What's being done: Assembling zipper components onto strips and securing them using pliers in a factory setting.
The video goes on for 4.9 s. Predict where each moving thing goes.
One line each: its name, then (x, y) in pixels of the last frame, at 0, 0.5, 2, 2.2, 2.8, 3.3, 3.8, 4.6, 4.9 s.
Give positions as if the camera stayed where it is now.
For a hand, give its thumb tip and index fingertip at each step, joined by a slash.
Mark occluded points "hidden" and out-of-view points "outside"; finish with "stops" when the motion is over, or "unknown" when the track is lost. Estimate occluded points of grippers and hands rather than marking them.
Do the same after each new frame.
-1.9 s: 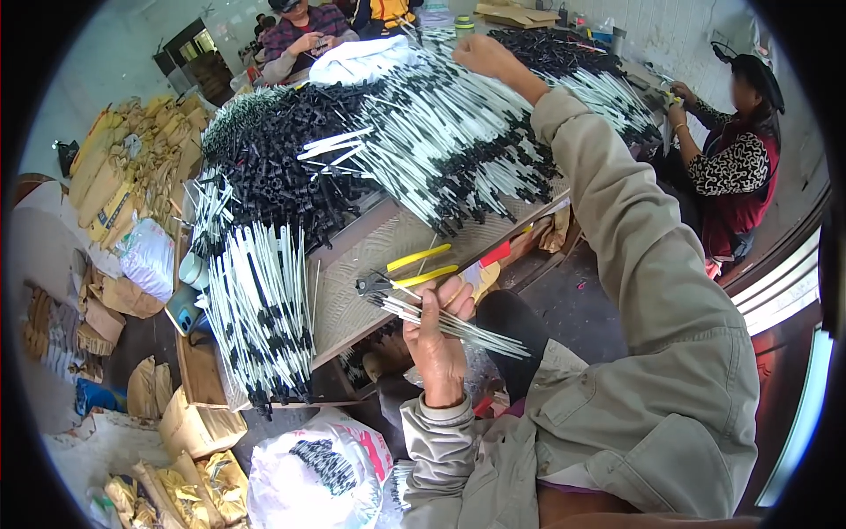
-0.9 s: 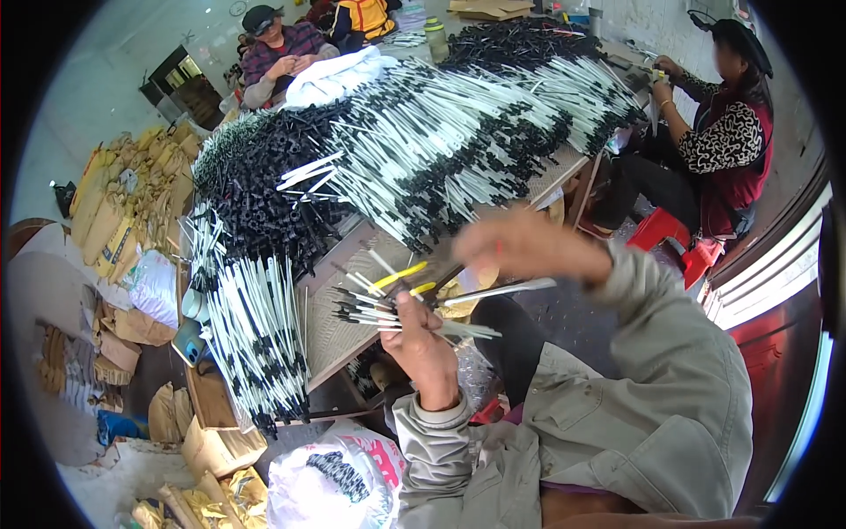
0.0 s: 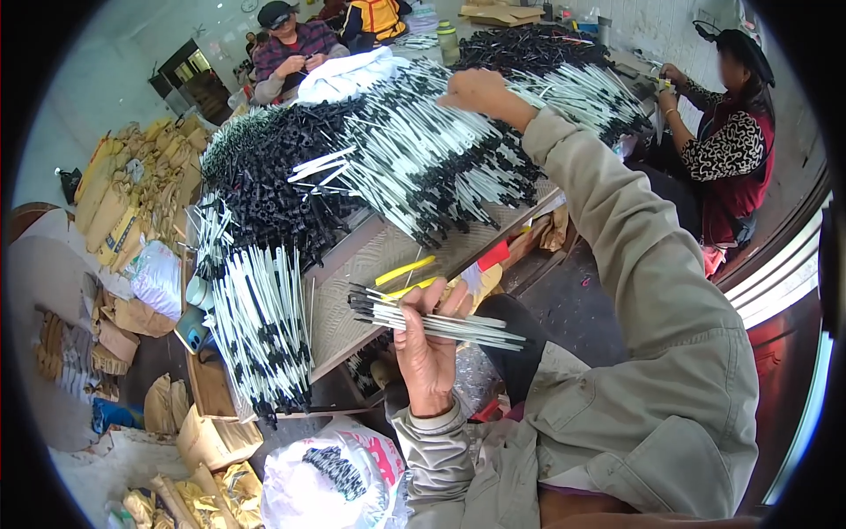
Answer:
bundle of white ribs with black fittings: (434, 323) (448, 320) (441, 315) (442, 328) (457, 327) (417, 322) (399, 339) (420, 348) (450, 332)
white rib with black fittings: hidden (450, 84) (448, 287) (436, 304) hidden hidden hidden hidden hidden
white rib with black fittings: hidden hidden hidden hidden (467, 42) (426, 290) (412, 315) hidden hidden
left hand: (405, 312)/(420, 289) (429, 292)/(436, 277) (427, 293)/(440, 296) (406, 303)/(409, 298) (435, 302)/(439, 289) (391, 304)/(395, 283) (372, 321)/(370, 311) (413, 330)/(408, 314) (435, 307)/(432, 293)
right hand: (444, 101)/(457, 92) (450, 84)/(456, 87) (490, 294)/(492, 283) (452, 131)/(452, 127) (482, 81)/(488, 86) (473, 299)/(476, 291) (456, 312)/(453, 303) (448, 45)/(457, 43) (678, 182)/(677, 170)

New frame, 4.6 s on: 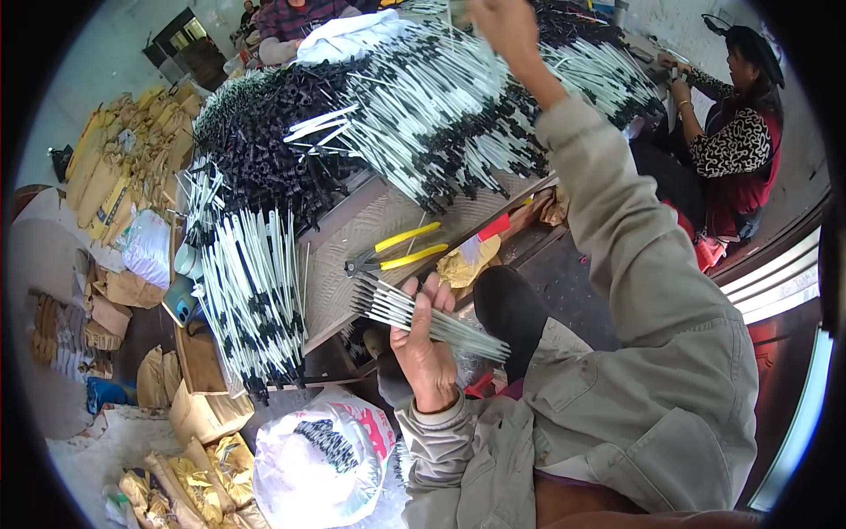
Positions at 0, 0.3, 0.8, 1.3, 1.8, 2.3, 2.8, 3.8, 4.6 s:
bundle of white ribs with black fittings: (426, 319) (457, 302) (483, 276) (417, 374) (417, 357) (415, 359) (424, 332) (415, 402) (463, 434)
yellow-handled pliers: (393, 253) (393, 253) (393, 253) (399, 248) (430, 219) (477, 237) (451, 214) (441, 215) (441, 215)
white rib with black fittings: hidden (668, 180) (494, 247) hidden hidden hidden hidden hidden hidden
left hand: (420, 298)/(413, 281) (443, 275)/(439, 259) (451, 253)/(456, 239) (385, 378)/(378, 360) (438, 345)/(424, 328) (423, 344)/(408, 332) (454, 323)/(445, 307) (487, 400)/(472, 365) (427, 401)/(490, 390)
right hand: outside/(484, 0) (715, 173)/(715, 161) (532, 269)/(528, 256) (377, 273)/(371, 251) (413, 233)/(407, 220) (470, 258)/(444, 238) (445, 236)/(424, 227) (482, 387)/(442, 396) (462, 316)/(400, 342)

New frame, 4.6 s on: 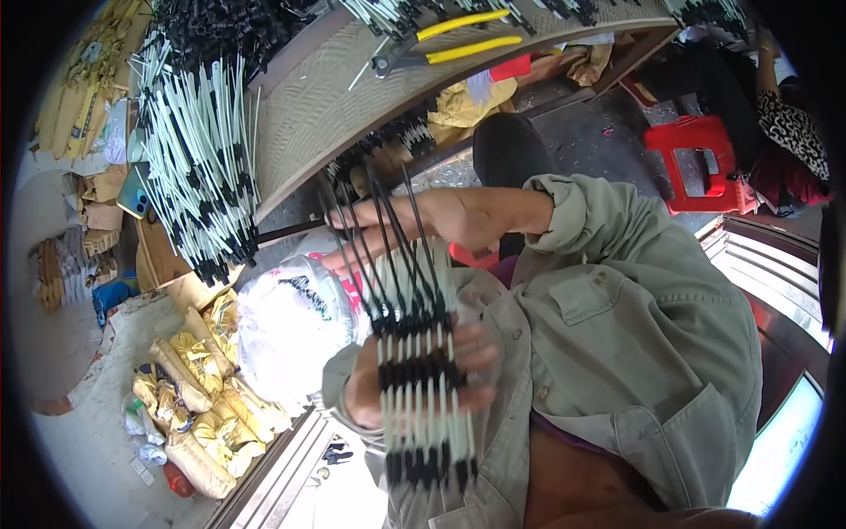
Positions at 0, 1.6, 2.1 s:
bundle of white ribs with black fittings: (416, 357) (342, 173) (327, 134)
left hand: (383, 300)/(461, 306) (387, 204)/(383, 182) (359, 148)/(364, 132)
right hand: (437, 195)/(359, 214) (340, 69)/(327, 109) outside

